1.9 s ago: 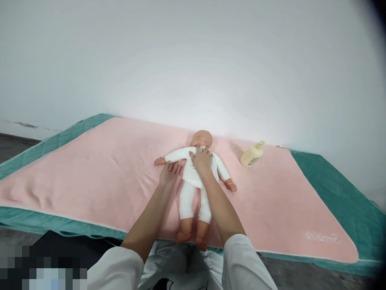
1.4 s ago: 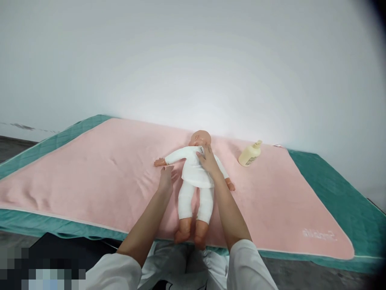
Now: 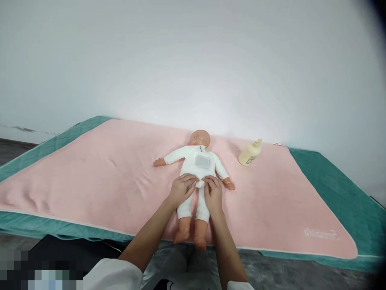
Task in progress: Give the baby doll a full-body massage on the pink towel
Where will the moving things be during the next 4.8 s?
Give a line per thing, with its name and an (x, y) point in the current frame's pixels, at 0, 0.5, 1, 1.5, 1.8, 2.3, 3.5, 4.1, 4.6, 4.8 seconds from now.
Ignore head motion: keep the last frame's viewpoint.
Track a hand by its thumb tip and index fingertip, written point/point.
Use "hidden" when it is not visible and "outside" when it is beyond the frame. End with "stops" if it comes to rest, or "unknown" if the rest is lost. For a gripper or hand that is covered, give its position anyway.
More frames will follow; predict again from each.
left hand: (197, 184)/(200, 181) (196, 185)/(201, 175) (197, 183)/(201, 175) (201, 182)/(203, 168) (200, 182)/(202, 171) (201, 179)/(202, 170) (200, 170)/(204, 163) (200, 165)/(206, 158) stops
right hand: (208, 184)/(202, 180) (207, 184)/(202, 175) (206, 183)/(200, 176) (209, 175)/(202, 169) (207, 176)/(201, 171) (207, 175)/(201, 170) (206, 170)/(201, 163) (205, 161)/(201, 159) (204, 163)/(200, 159) (206, 163)/(203, 157)

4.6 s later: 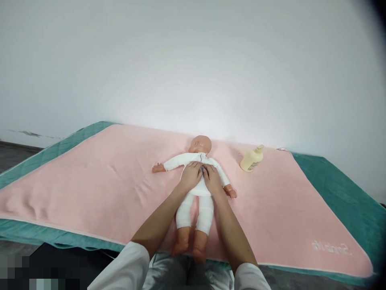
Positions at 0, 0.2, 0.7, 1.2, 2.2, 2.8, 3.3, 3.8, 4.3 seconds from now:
left hand: (200, 170)/(205, 166) (199, 170)/(206, 164) (198, 167)/(202, 161) (199, 168)/(201, 161) (200, 167)/(203, 159) (197, 173)/(201, 166) (196, 198)/(200, 191) (197, 197)/(201, 192) (204, 200)/(204, 187)
right hand: (205, 170)/(201, 165) (206, 169)/(204, 163) (206, 168)/(202, 162) (205, 167)/(201, 162) (203, 166)/(200, 159) (212, 176)/(211, 167) (210, 201)/(204, 193) (209, 199)/(202, 192) (209, 189)/(202, 187)

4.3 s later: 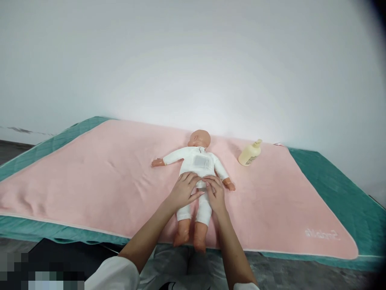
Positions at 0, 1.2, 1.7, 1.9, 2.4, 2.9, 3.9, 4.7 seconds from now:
left hand: (204, 193)/(204, 181) (203, 181)/(203, 174) (201, 178)/(201, 175) (201, 178)/(202, 174) (199, 177)/(200, 170) (199, 176)/(200, 170) (198, 165)/(201, 166) (198, 165)/(202, 161)
right hand: (208, 183)/(202, 181) (206, 175)/(201, 175) (205, 176)/(200, 176) (206, 175)/(200, 175) (205, 175)/(201, 170) (204, 173)/(199, 170) (205, 165)/(200, 167) (204, 165)/(200, 161)

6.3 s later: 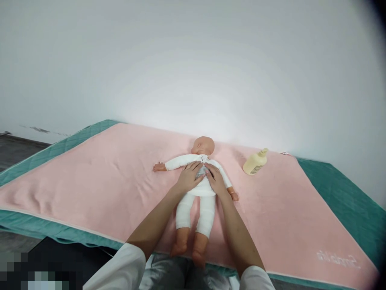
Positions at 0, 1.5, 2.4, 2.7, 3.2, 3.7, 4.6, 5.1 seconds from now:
left hand: (204, 175)/(204, 164) (202, 186)/(196, 194) (198, 179)/(196, 187) (198, 179)/(196, 187) (198, 180)/(200, 181) (199, 179)/(201, 181) (200, 180)/(203, 176) (202, 180)/(205, 172)
right hand: (207, 171)/(203, 164) (206, 195)/(199, 197) (207, 189)/(201, 190) (207, 188)/(201, 190) (209, 187)/(203, 183) (209, 185)/(201, 182) (207, 187)/(203, 178) (206, 183)/(204, 172)

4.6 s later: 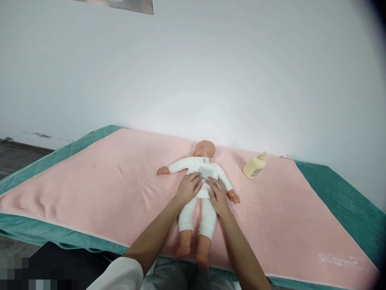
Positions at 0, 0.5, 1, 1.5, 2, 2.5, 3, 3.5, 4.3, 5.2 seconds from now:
left hand: (202, 182)/(205, 179) (204, 182)/(207, 175) (205, 182)/(205, 173) (206, 173)/(207, 170) (205, 171)/(206, 169) (204, 170)/(206, 167) (204, 171)/(206, 164) (202, 170)/(204, 165) (203, 189)/(199, 195) (203, 187)/(202, 191)
right hand: (209, 189)/(205, 180) (208, 185)/(206, 175) (207, 185)/(206, 174) (210, 178)/(208, 168) (208, 174)/(205, 167) (209, 171)/(205, 166) (207, 170)/(203, 164) (207, 171)/(205, 165) (209, 190)/(208, 197) (211, 189)/(205, 190)

